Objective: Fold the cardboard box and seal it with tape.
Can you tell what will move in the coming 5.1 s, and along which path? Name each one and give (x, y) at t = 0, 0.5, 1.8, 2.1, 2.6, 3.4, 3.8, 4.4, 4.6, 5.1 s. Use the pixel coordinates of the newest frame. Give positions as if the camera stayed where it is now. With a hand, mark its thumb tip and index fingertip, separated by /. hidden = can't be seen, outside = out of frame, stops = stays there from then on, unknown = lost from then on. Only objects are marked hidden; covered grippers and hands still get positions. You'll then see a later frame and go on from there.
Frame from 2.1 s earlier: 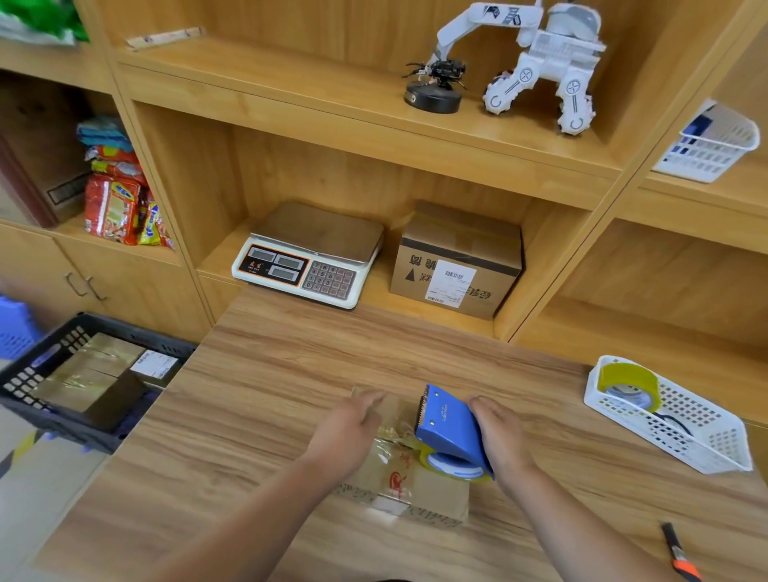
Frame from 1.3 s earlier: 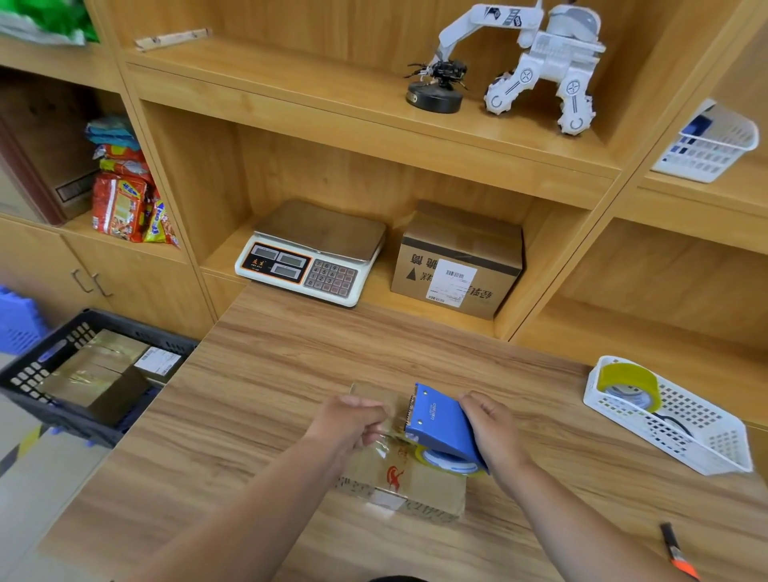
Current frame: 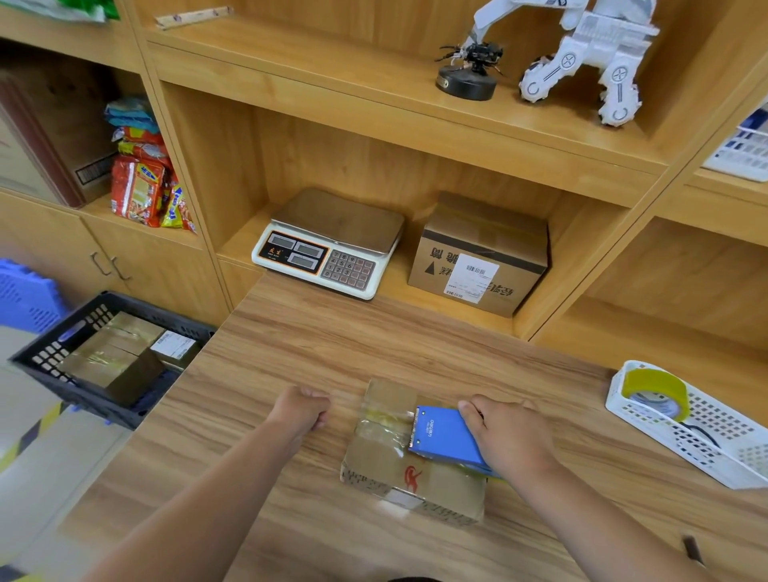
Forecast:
small taped cardboard box: (412, 456) (412, 456) (418, 454) (420, 457) (426, 461) (430, 454) (430, 453) (403, 426) (412, 434) (371, 444)
blue tape dispenser: (452, 438) (445, 437) (438, 437) (441, 437) (455, 433) (555, 472) (527, 475) (490, 425) (493, 422) (409, 399)
left hand: (326, 404)/(329, 408) (327, 413)/(326, 419) (369, 412)/(368, 398) (393, 392)/(389, 357) (404, 399)/(402, 366) (410, 406)/(404, 366) (409, 407)/(402, 365) (363, 393)/(355, 362) (370, 403)/(365, 376) (389, 453)/(386, 326)
right hand: (465, 394)/(467, 411) (456, 394)/(464, 413) (448, 394)/(458, 413) (449, 394)/(462, 412) (468, 469)/(457, 399) (569, 503)/(547, 446) (543, 505)/(526, 456) (491, 455)/(487, 399) (493, 454)/(486, 386) (413, 432)/(406, 340)

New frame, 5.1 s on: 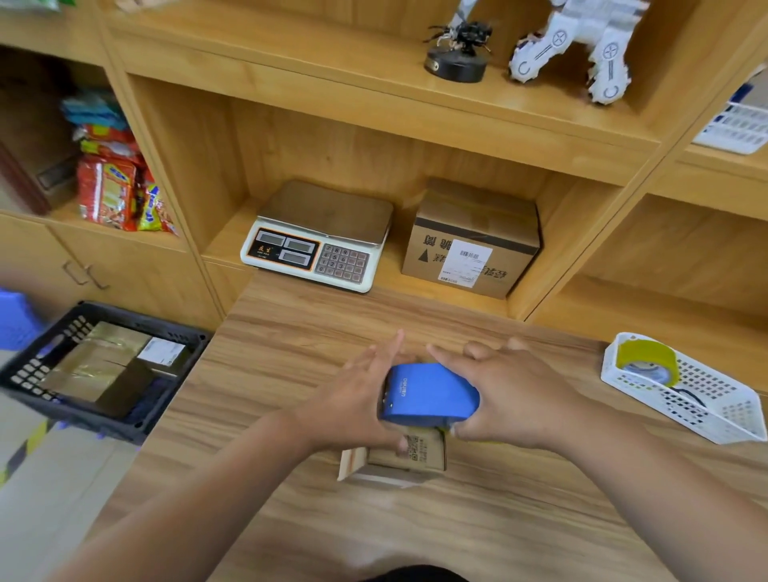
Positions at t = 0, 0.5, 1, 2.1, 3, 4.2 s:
small taped cardboard box: (394, 442) (387, 433) (394, 424) (353, 448) (402, 457) (411, 442)
blue tape dispenser: (430, 395) (438, 393) (531, 412) (369, 418) (408, 420) (553, 437)
left hand: (414, 450)/(401, 324) (383, 442)/(384, 334) (385, 442)/(393, 340) (328, 455)/(296, 361) (378, 469)/(366, 377) (378, 470)/(369, 379)
right hand: (437, 427)/(421, 336) (445, 427)/(419, 344) (540, 444)/(516, 367) (378, 441)/(356, 373) (422, 445)/(395, 378) (560, 457)/(544, 399)

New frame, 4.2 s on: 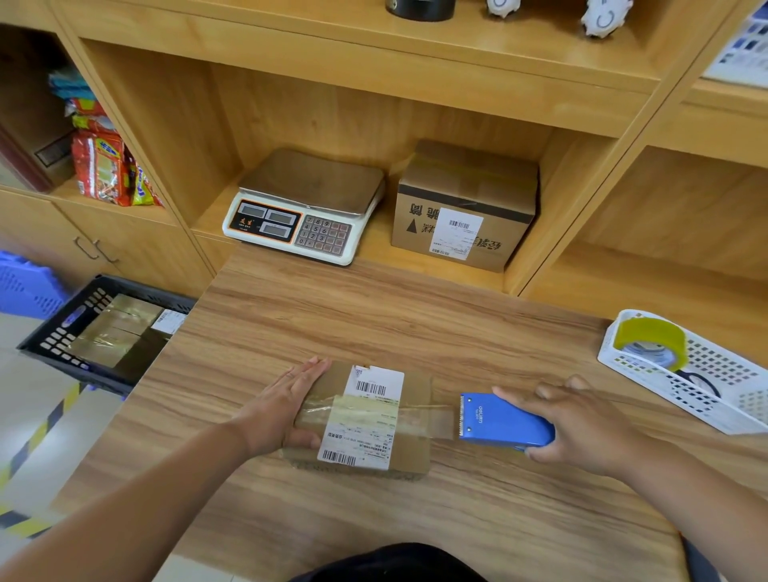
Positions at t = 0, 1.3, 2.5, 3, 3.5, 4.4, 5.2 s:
small taped cardboard box: (362, 419) (335, 404) (317, 431) (323, 416) (331, 414) (339, 409) (352, 409)
blue tape dispenser: (505, 421) (395, 382) (367, 370) (449, 389) (490, 402) (497, 405) (454, 416)
left hand: (325, 445)/(323, 353) (287, 434)/(300, 385) (325, 439)/(314, 322) (326, 435)/(318, 321) (330, 436)/(337, 323) (407, 370)/(407, 373) (418, 375)/(417, 360)
right hand: (514, 442)/(497, 380) (390, 414)/(370, 342) (362, 405)/(332, 320) (452, 424)/(423, 343) (493, 437)/(470, 360) (505, 439)/(480, 365) (477, 432)/(456, 388)

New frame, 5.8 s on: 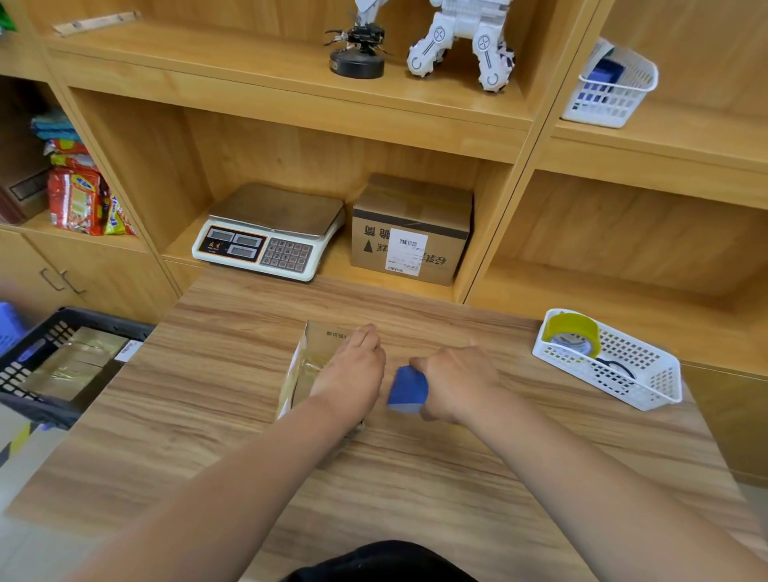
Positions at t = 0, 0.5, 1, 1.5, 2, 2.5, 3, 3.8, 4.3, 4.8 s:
small taped cardboard box: (319, 384) (305, 385) (295, 389) (297, 392) (291, 390) (289, 385) (289, 385) (287, 388) (282, 388) (276, 391)
blue tape dispenser: (409, 390) (469, 409) stops
left hand: (376, 359)/(381, 339) (358, 352)/(359, 350) (344, 351)/(352, 354) (321, 348)/(323, 303) (310, 346)/(306, 310) (297, 341)/(291, 303) (306, 375)/(293, 309) (281, 332)/(290, 308) (279, 366)/(284, 313) (267, 334)/(283, 318)
right hand: (426, 400)/(421, 374) (484, 425)/(463, 379) (367, 364)/(364, 373) (355, 364)/(356, 379) (338, 365)/(334, 378) (335, 347)/(346, 328) (301, 347)/(315, 318) (286, 346)/(302, 318) (272, 377)/(301, 315) (265, 347)/(302, 322)

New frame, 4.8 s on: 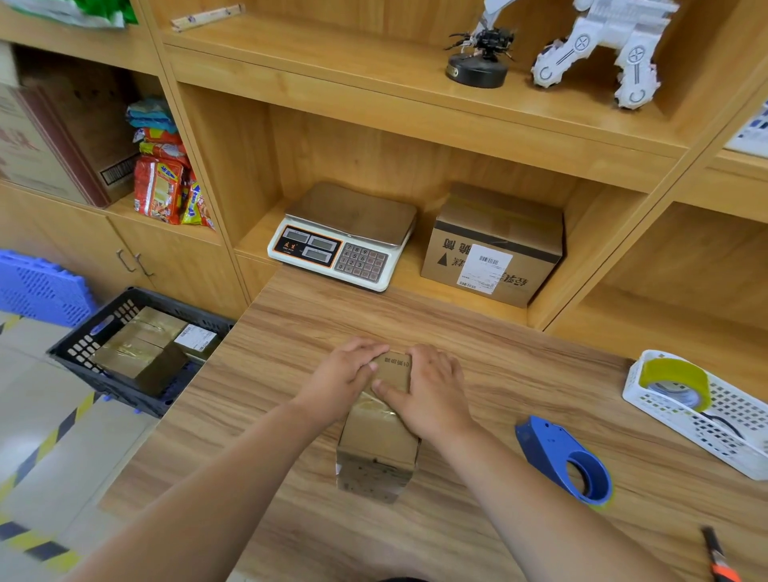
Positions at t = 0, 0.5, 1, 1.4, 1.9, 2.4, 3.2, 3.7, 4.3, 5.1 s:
small taped cardboard box: (379, 426) (384, 425) (358, 420) (320, 419) (353, 428) (358, 428) (361, 430) (359, 425) (361, 427) (367, 431)
left hand: (371, 363)/(385, 346) (374, 362)/(390, 346) (344, 355)/(363, 336) (279, 373)/(295, 356) (316, 395)/(331, 389) (317, 399)/(324, 375) (331, 399)/(322, 366) (326, 394)/(320, 365) (326, 394)/(322, 364) (354, 394)/(355, 357)
right hand: (372, 380)/(403, 351) (403, 424)/(403, 345) (390, 432)/(421, 341) (340, 491)/(376, 379) (345, 476)/(378, 389) (325, 458)/(341, 409) (306, 449)/(347, 392) (327, 450)/(369, 403) (369, 467)/(395, 453) (425, 434)/(432, 431)

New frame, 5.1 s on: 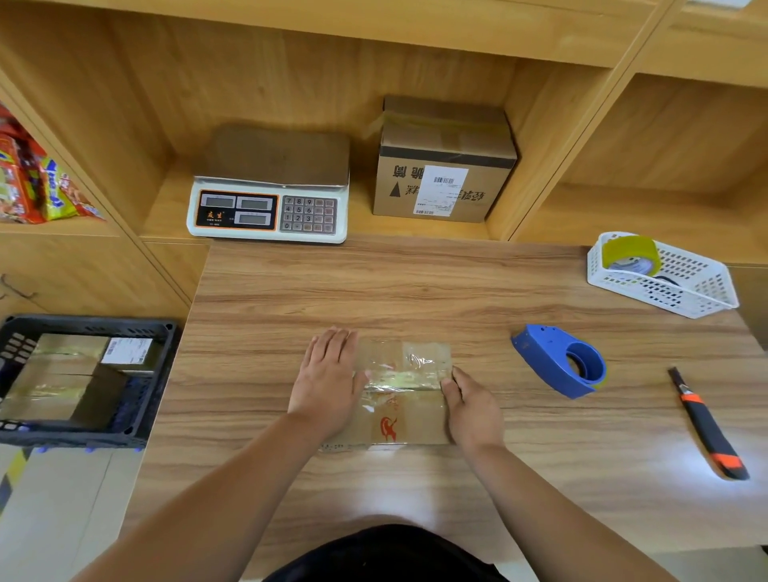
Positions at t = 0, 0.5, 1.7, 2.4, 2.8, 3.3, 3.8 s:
small taped cardboard box: (389, 394) (387, 392) (384, 394) (389, 387) (397, 356) (390, 354) (399, 357)
left hand: (365, 363)/(352, 323) (360, 359)/(351, 323) (348, 362)/(289, 343) (319, 362)/(308, 357) (347, 357)/(318, 321) (393, 331)/(377, 255) (411, 366)/(393, 290)
right hand: (447, 378)/(450, 371) (423, 365)/(446, 364) (452, 378)/(446, 406) (435, 372)/(436, 381) (430, 316)/(441, 294) (396, 351)/(392, 310) (402, 353)/(408, 290)

